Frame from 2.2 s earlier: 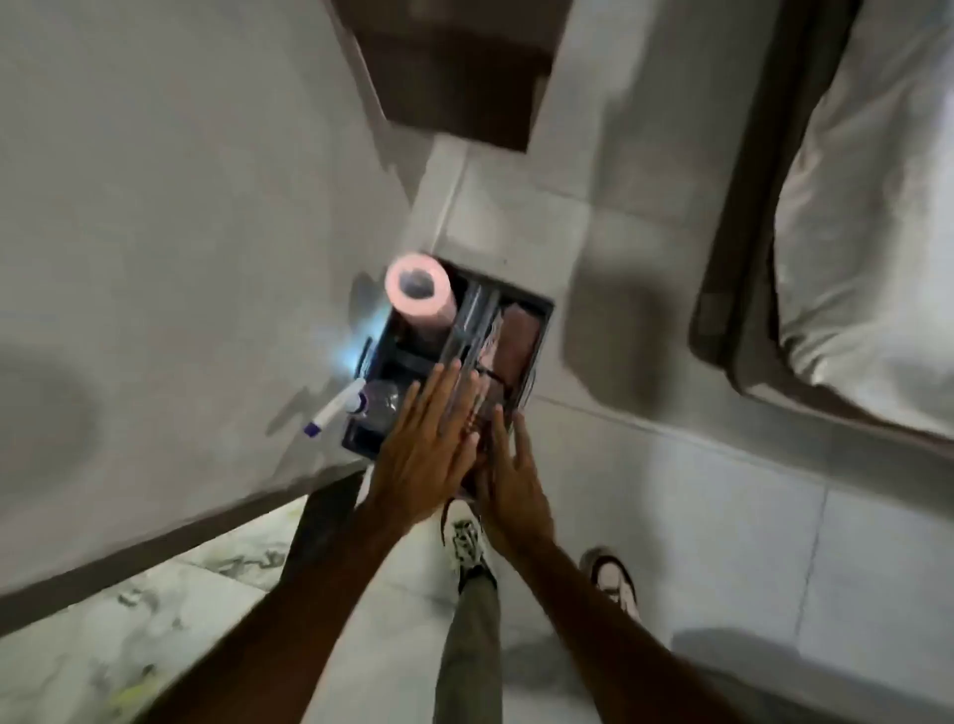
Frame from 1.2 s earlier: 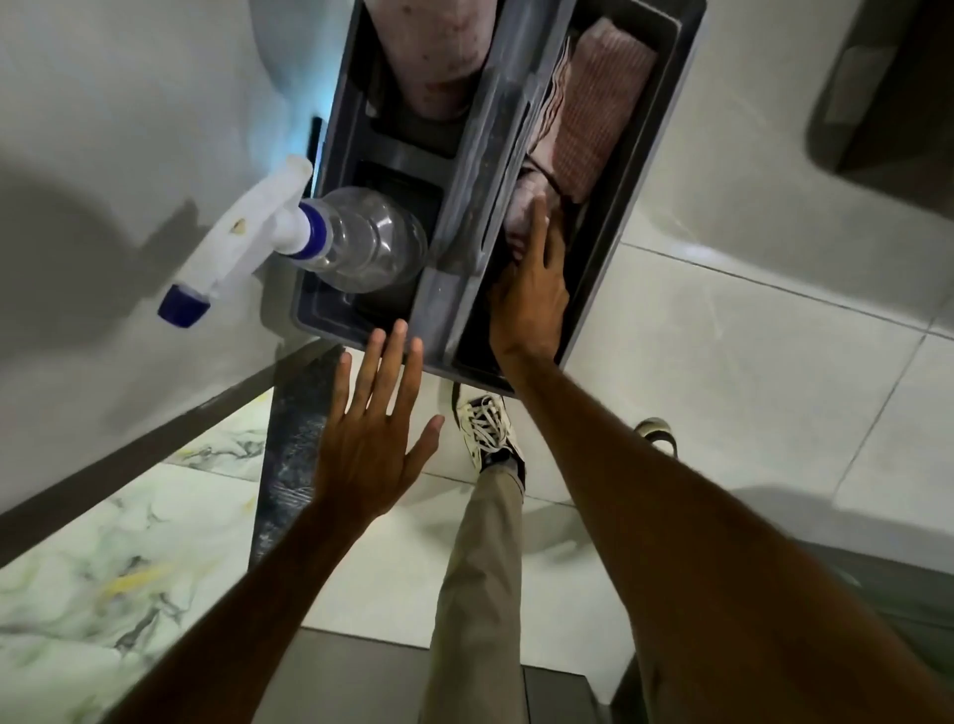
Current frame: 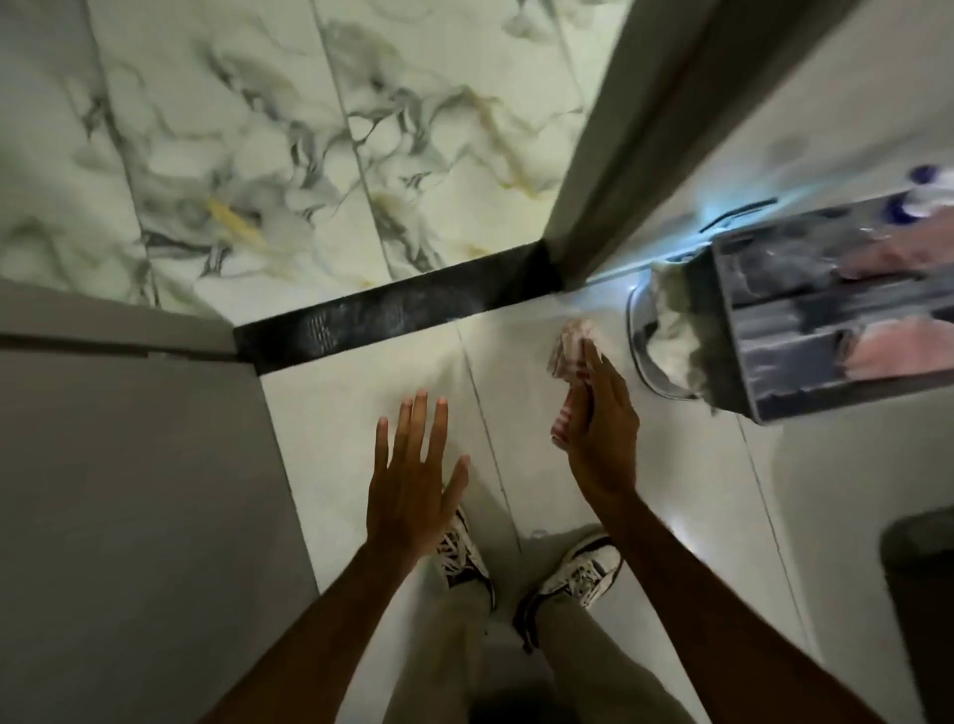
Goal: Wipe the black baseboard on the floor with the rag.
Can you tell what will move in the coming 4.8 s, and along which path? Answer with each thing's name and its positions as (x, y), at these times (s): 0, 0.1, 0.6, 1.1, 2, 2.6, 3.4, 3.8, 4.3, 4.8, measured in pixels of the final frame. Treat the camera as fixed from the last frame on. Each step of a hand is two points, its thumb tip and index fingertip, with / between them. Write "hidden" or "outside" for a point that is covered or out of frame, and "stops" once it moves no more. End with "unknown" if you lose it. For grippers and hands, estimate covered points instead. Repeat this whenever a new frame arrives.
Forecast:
pink and white striped rag: (571, 366) (527, 362) (482, 291) (457, 271) (460, 263) (401, 292) (408, 295) (394, 324) (355, 327) (334, 342)
left hand: (466, 450)/(440, 402) (427, 440)/(401, 395) (404, 383)/(384, 361) (403, 380)/(382, 357) (404, 381)/(382, 356) (389, 379)/(364, 362) (379, 390)/(354, 372) (371, 397)/(348, 381) (358, 399)/(330, 389) (342, 402)/(315, 400)
right hand: (573, 389)/(584, 358) (534, 395)/(546, 348) (473, 302)/(485, 279) (451, 294)/(461, 268) (451, 273)/(466, 252) (406, 312)/(403, 285) (401, 312)/(411, 286) (395, 348)/(397, 317) (366, 350)/(355, 323) (348, 362)/(336, 338)

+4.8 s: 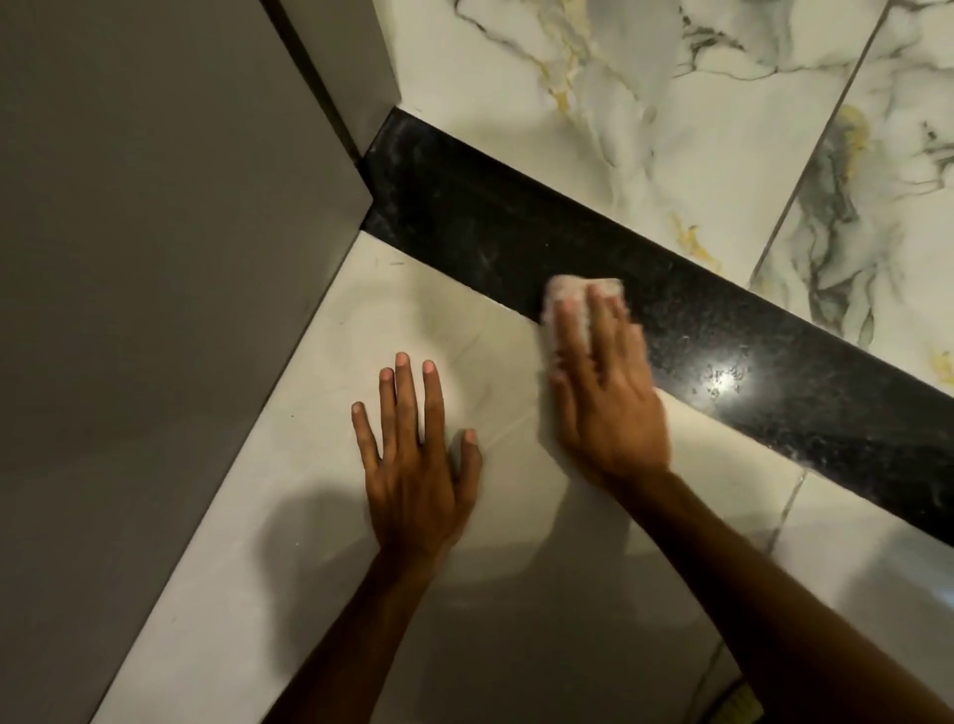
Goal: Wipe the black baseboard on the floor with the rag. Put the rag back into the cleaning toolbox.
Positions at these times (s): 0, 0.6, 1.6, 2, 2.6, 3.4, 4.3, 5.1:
pink and white striped rag: (583, 307) (623, 261) (652, 313) (655, 357) (941, 476) outside hidden hidden
left hand: (465, 421)/(418, 367) (461, 421)/(410, 369) (468, 425)/(424, 369) (511, 442)/(481, 375) (658, 482)/(667, 405) (698, 504)/(712, 422) unknown
right hand: (553, 362)/(570, 295) (603, 305)/(622, 241) (625, 362)/(653, 300) (626, 415)/(649, 351) (879, 500)/(937, 461) (907, 465)/outside unknown

